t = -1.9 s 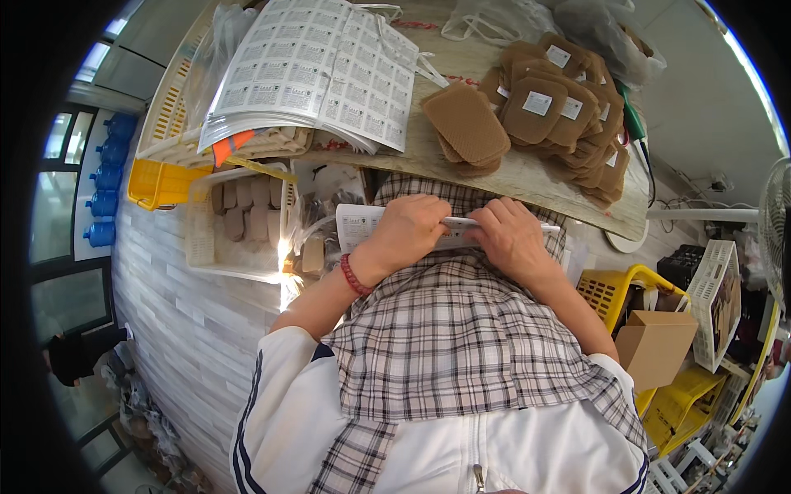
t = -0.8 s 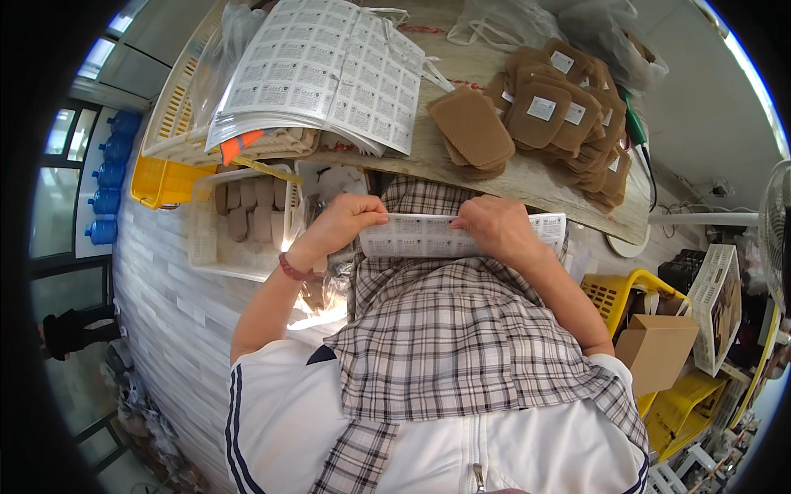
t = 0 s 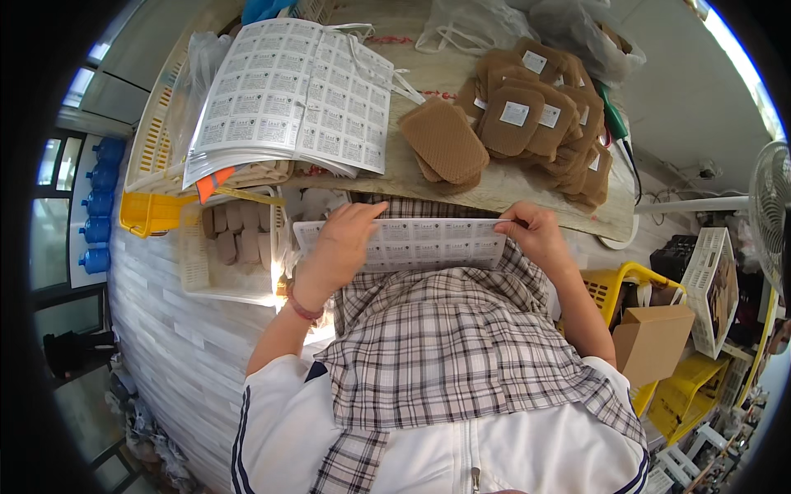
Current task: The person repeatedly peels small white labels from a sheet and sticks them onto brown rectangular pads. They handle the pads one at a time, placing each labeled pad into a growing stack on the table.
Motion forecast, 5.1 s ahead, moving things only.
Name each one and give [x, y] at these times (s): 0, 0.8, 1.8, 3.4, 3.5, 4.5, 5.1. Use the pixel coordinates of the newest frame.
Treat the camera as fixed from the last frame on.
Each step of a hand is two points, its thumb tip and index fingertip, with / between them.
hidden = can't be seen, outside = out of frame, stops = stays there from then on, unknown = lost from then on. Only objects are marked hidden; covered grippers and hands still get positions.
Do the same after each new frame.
strip of white label sheet: [402, 245] [386, 237] [390, 243] [379, 202] [380, 202] [371, 207] [363, 204]
small white label: hidden hidden [473, 216] [444, 136] [445, 137] [446, 133] [449, 139]
left hand: [381, 224]/[388, 214] [438, 210]/[438, 208] [441, 212]/[438, 213] [441, 186]/[438, 186] [441, 187]/[439, 187] [431, 187]/[426, 191] [423, 185]/[415, 187]
right hand: [496, 227]/[502, 226] [483, 214]/[480, 204] [485, 225]/[481, 220] [454, 126]/[455, 123] [454, 126]/[455, 123] [464, 132]/[458, 110] [465, 130]/[469, 125]

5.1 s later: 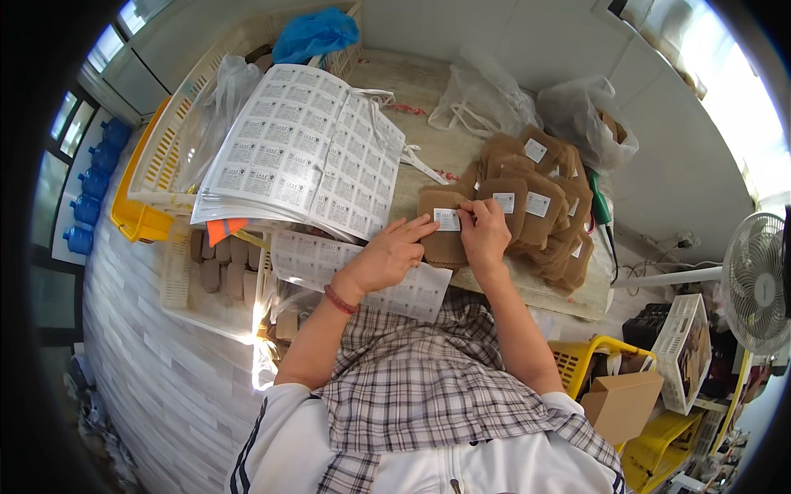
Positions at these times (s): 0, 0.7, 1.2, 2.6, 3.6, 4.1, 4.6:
strip of white label sheet: [360, 272] [363, 280] [380, 301] [389, 281] stops
brown rectangular pad: [445, 226] [462, 219] [539, 211] stops
small white label: [446, 220] [471, 209] [541, 205] stops
left hand: [417, 261]/[409, 262] [415, 272]/[412, 271] [431, 276]/[430, 273] [426, 270]/[425, 269] [429, 267]/[428, 266] stops
right hand: [461, 212]/[466, 207] [494, 203]/[497, 204] [464, 268]/[468, 257] [472, 216]/[473, 218] [461, 216]/[463, 214] [464, 218]/[470, 198] [463, 210]/[467, 206]

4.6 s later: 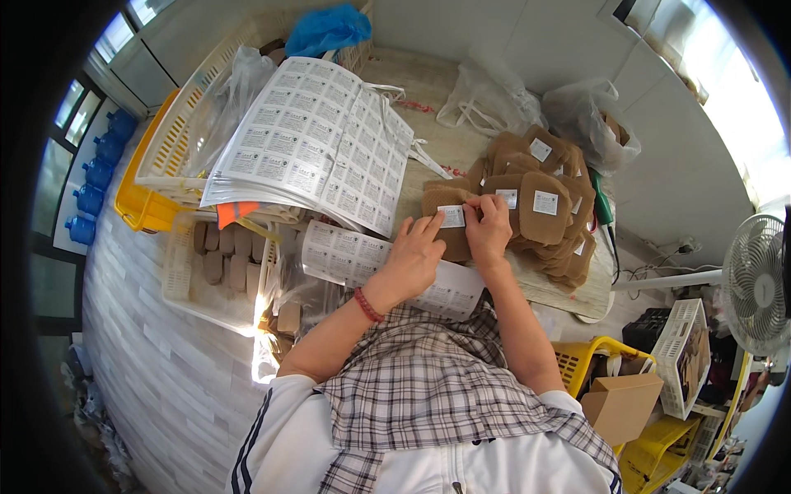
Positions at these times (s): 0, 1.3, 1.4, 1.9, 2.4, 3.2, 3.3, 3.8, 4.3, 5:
strip of white label sheet: [391, 269] [403, 291] [403, 292] [403, 296] [408, 278] [408, 274] [406, 277] [404, 278] [406, 279] [423, 300]
brown rectangular pad: [450, 224] [537, 202] [537, 202] [537, 202] [537, 202] [537, 202] [537, 202] [537, 202] [537, 202] hidden
brown rectangular pad: hidden [447, 225] [447, 225] [447, 225] [447, 225] [446, 227] [447, 229] [446, 227] [458, 222] [543, 198]
small white label: [451, 216] [539, 195] [539, 195] [539, 195] [539, 195] [539, 195] [539, 195] [539, 195] [539, 195] hidden
small white label: hidden hidden hidden [436, 287] [448, 217] [447, 218] [447, 220] [447, 220] [465, 214] [547, 193]
left hand: [435, 256]/[432, 257] [414, 272]/[413, 268] [413, 272]/[413, 268] [414, 272]/[413, 271] [426, 260]/[426, 259] [427, 260]/[428, 258] [427, 260]/[429, 257] [425, 260]/[429, 256] [425, 259]/[425, 259] [413, 276]/[415, 268]
right hand: [469, 205]/[474, 202] [452, 282]/[447, 275] [453, 284]/[447, 277] [452, 290]/[455, 289] [458, 206]/[460, 204] [457, 208]/[460, 206] [456, 209]/[459, 205] [463, 204]/[468, 190] [494, 196]/[498, 193] [451, 281]/[451, 270]

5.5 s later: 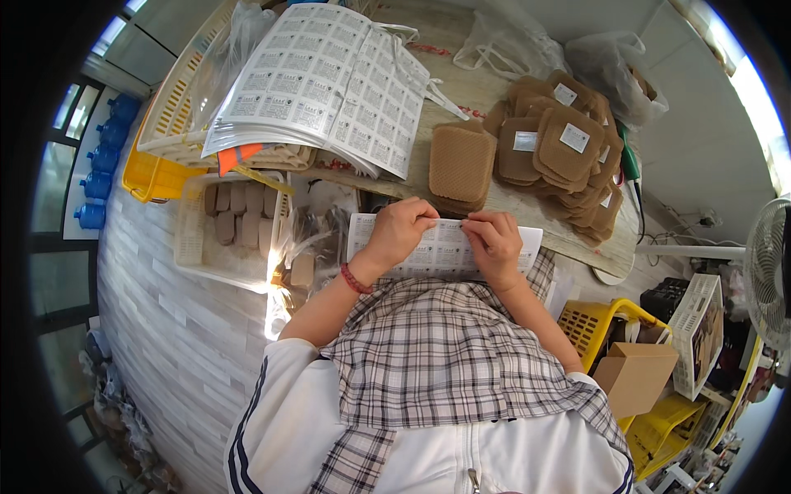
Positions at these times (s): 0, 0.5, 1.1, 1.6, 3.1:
strip of white label sheet: [442, 247] [443, 246] [444, 248] [445, 248] [436, 222]
small white label: hidden hidden hidden [456, 232] [467, 163]
left hand: [433, 222]/[432, 218] [434, 220]/[431, 219] [435, 220]/[432, 220] [437, 219]/[434, 221] [446, 203]/[444, 201]
right hand: [468, 228]/[469, 223] [470, 229]/[470, 224] [473, 236]/[466, 225] [469, 236]/[471, 233] [479, 156]/[480, 155]

